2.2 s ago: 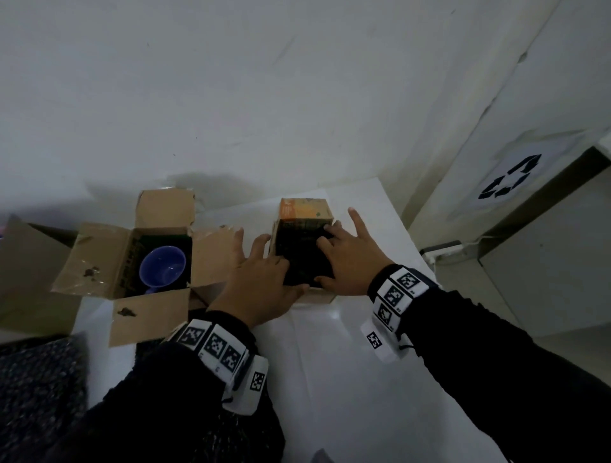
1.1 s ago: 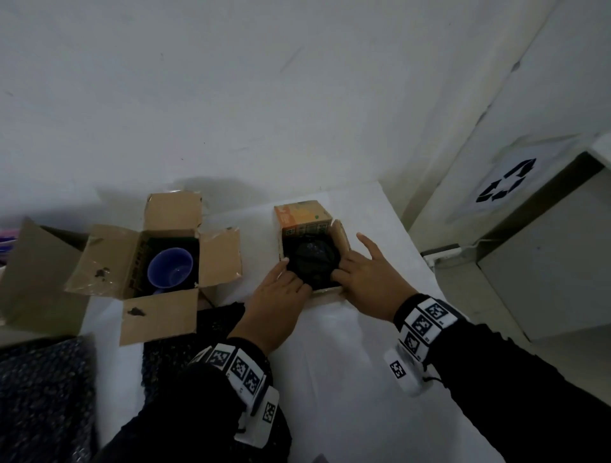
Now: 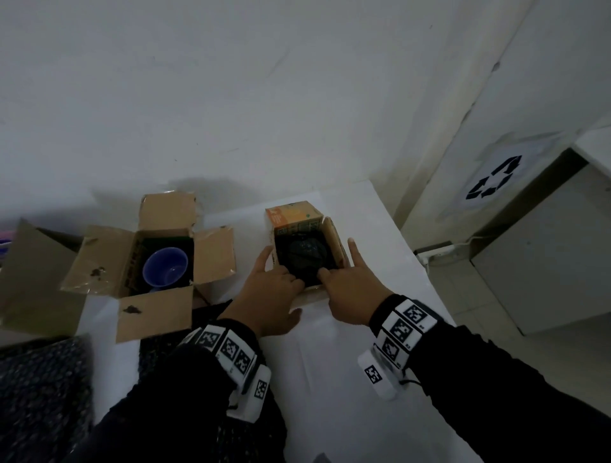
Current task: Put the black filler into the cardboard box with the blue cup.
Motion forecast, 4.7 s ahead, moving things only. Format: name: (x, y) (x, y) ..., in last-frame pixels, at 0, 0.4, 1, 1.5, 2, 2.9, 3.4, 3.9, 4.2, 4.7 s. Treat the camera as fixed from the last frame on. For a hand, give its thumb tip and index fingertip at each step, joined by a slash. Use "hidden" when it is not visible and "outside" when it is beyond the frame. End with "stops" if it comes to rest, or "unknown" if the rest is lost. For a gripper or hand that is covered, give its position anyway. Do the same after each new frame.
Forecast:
small cardboard box with orange-printed lid: (305, 256) (305, 257) (305, 259) (307, 254) (309, 260) (308, 259) (309, 256) (306, 256) (309, 255) (318, 248)
left hand: (296, 311)/(297, 296) (299, 273)/(290, 244) (286, 240)/(271, 239) (274, 222)/(272, 212) (289, 256)/(289, 252) (300, 296)/(305, 273) (310, 288)/(306, 272) (294, 291)/(298, 271) (291, 287)/(275, 254) (301, 281)/(288, 247)
right hand: (338, 293)/(332, 286) (317, 270)/(308, 234) (308, 235)/(309, 217) (323, 208)/(320, 205) (348, 252)/(333, 249) (325, 290)/(348, 280) (324, 285)/(340, 255) (313, 294)/(330, 270) (326, 283)/(334, 269) (362, 271)/(348, 256)

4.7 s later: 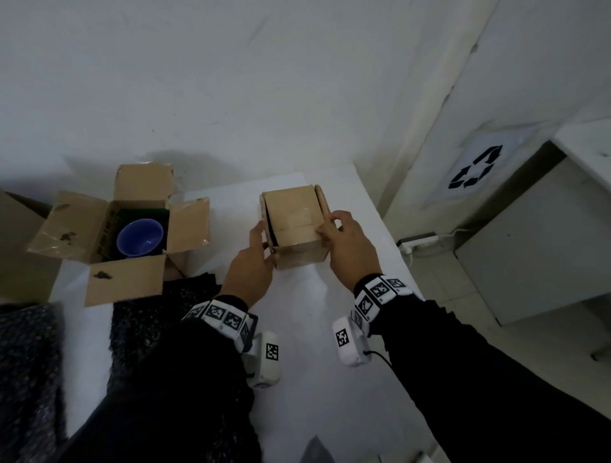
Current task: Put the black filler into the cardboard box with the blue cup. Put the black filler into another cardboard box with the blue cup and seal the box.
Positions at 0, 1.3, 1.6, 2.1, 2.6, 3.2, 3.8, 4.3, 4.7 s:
black bubble wrap sheet: (158, 320) (156, 353) (147, 327) (133, 284) (108, 234) (128, 249) (83, 233) (55, 220) (66, 211)
left hand: (275, 254)/(263, 221) (146, 385)/(133, 319) (135, 333)/(129, 318) (83, 311)/(92, 292) (59, 249)/(60, 232) (118, 260)/(122, 259) (57, 214)/(69, 230) (40, 222)/(55, 227) (49, 212)/(35, 206)
right hand: (335, 247)/(323, 232) (164, 333)/(173, 323) (141, 324)/(164, 314) (157, 262)/(175, 232) (165, 224)/(147, 219) (130, 251)/(164, 254) (103, 264)/(142, 271) (59, 266)/(124, 271) (76, 228)/(95, 194)

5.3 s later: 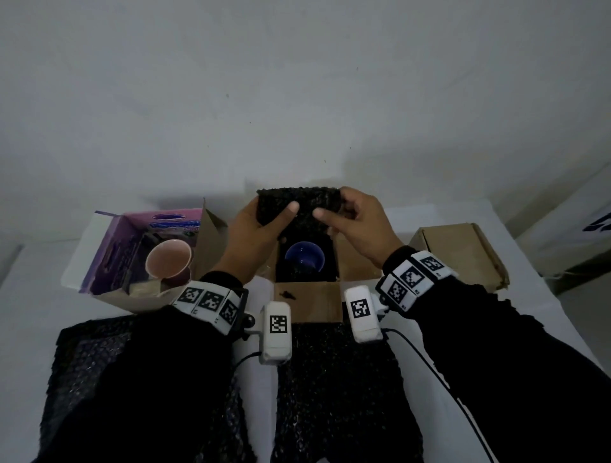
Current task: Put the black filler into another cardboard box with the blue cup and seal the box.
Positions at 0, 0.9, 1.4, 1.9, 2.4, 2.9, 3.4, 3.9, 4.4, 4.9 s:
black bubble wrap sheet: (300, 209) (315, 217) (305, 234) (301, 251) (305, 238) stops
black bubble wrap sheet: (344, 393) (344, 393) (344, 393) (344, 393) (344, 393) (344, 393) (338, 393) (333, 340) (341, 302) (312, 312)
left hand: (292, 205)/(289, 204) (297, 225)/(292, 224) (290, 234)/(300, 223) (290, 245)/(292, 238) (300, 288)/(293, 273) (299, 300)/(284, 291) (296, 295)/(285, 290) (313, 307)/(306, 285) (350, 362)/(354, 354) (285, 319)/(292, 314)
right hand: (317, 213)/(327, 213) (330, 212)/(335, 202) (323, 238)/(321, 236) (311, 251)/(307, 231) (299, 273)/(302, 269) (299, 293)/(313, 290) (325, 365)/(340, 348) (347, 341)/(360, 340) (351, 311)/(370, 322) (346, 304)/(351, 266)

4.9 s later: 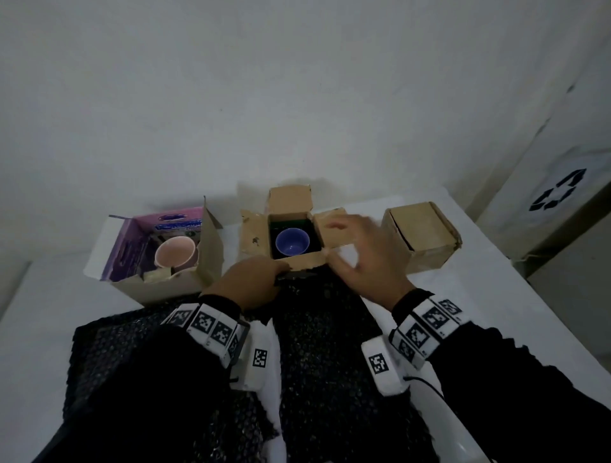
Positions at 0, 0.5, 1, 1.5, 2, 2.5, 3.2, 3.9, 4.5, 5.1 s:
black bubble wrap sheet: (304, 281) (303, 231) (283, 216) (285, 219) (289, 227) (294, 225) (288, 224) (291, 223) (289, 221) (279, 222)
left hand: (281, 281)/(287, 278) (275, 234)/(280, 228) (276, 240)/(281, 230) (277, 242)/(279, 222) (276, 242)/(274, 232) (275, 239)/(278, 233) (269, 233)/(271, 238) (275, 239)/(275, 239) (276, 242)/(273, 227) (282, 257)/(268, 227)
right hand: (327, 249)/(329, 221) (340, 229)/(330, 215) (308, 225)/(297, 213) (297, 230)/(297, 231) (306, 230)/(301, 225) (315, 224)/(310, 217) (311, 231)/(305, 225) (312, 231)/(313, 231) (317, 239)/(317, 241) (289, 241)/(275, 227)

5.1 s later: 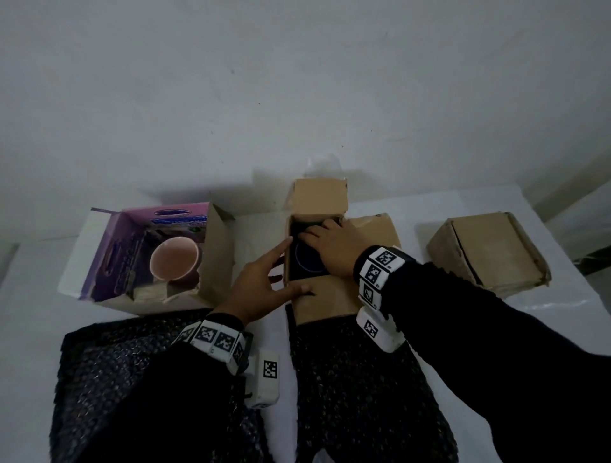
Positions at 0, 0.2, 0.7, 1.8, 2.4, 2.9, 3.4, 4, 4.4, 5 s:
cardboard box with four flaps: (319, 257) (319, 257) (330, 254) stops
black bubble wrap sheet: (305, 229) (304, 230) (320, 228) (329, 251) (329, 251) hidden hidden hidden hidden hidden
black bubble wrap sheet: (365, 391) (365, 391) (365, 391) (354, 335) (350, 363) (344, 273) (328, 226) (334, 234) (332, 241) (331, 238)
left hand: (308, 284)/(291, 235) (310, 297)/(290, 235) (323, 290)/(299, 235) (342, 364)/(319, 325) (306, 318)/(326, 316) (327, 237)/(322, 231) (314, 189)/(311, 174) (325, 238)/(326, 230) (317, 245)/(319, 231) (319, 237)/(324, 233)
right hand: (315, 251)/(299, 230) (323, 254)/(317, 233) (348, 250)/(340, 230) (385, 310)/(402, 316) (400, 286)/(399, 323) (357, 305)/(358, 255) (354, 245)/(366, 216) (341, 247)/(358, 253) (348, 247)/(350, 244) (327, 255)/(350, 246)

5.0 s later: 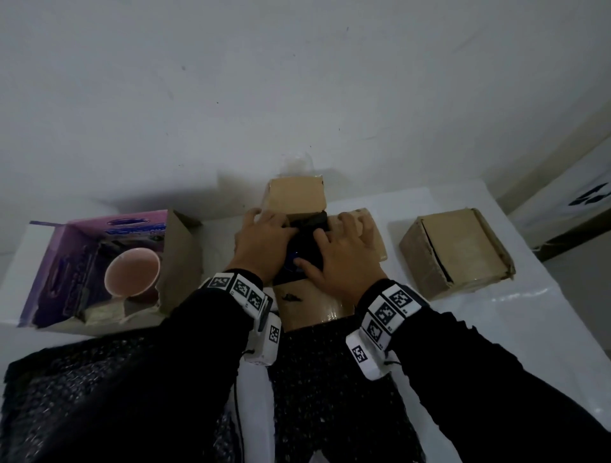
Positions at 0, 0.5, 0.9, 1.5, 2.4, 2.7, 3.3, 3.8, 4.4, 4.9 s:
cardboard box with four flaps: (303, 258) (300, 256) (301, 256) (304, 257) (301, 260) (304, 258) (301, 261) (300, 263) (304, 268) (304, 279)
black bubble wrap sheet: (303, 242) (303, 235) (301, 232) (304, 231) (290, 232) (292, 230) (292, 234) (294, 235) (300, 243) (300, 243)
left hand: (291, 241)/(296, 236) (285, 243)/(284, 241) (281, 246)/(286, 239) (284, 251)/(282, 243) (299, 276)/(277, 233) (304, 273)/(279, 240) (287, 291)/(270, 254) (290, 284)/(280, 250) (290, 307)/(283, 278) (287, 344)/(265, 328)
right hand: (299, 261)/(323, 249) (304, 255)/(319, 239) (304, 252)/(311, 230) (326, 258)/(333, 256) (322, 261)/(302, 233) (321, 263)/(305, 237) (327, 251)/(313, 232) (326, 254)/(316, 244) (351, 331)/(357, 320) (357, 369)/(364, 362)

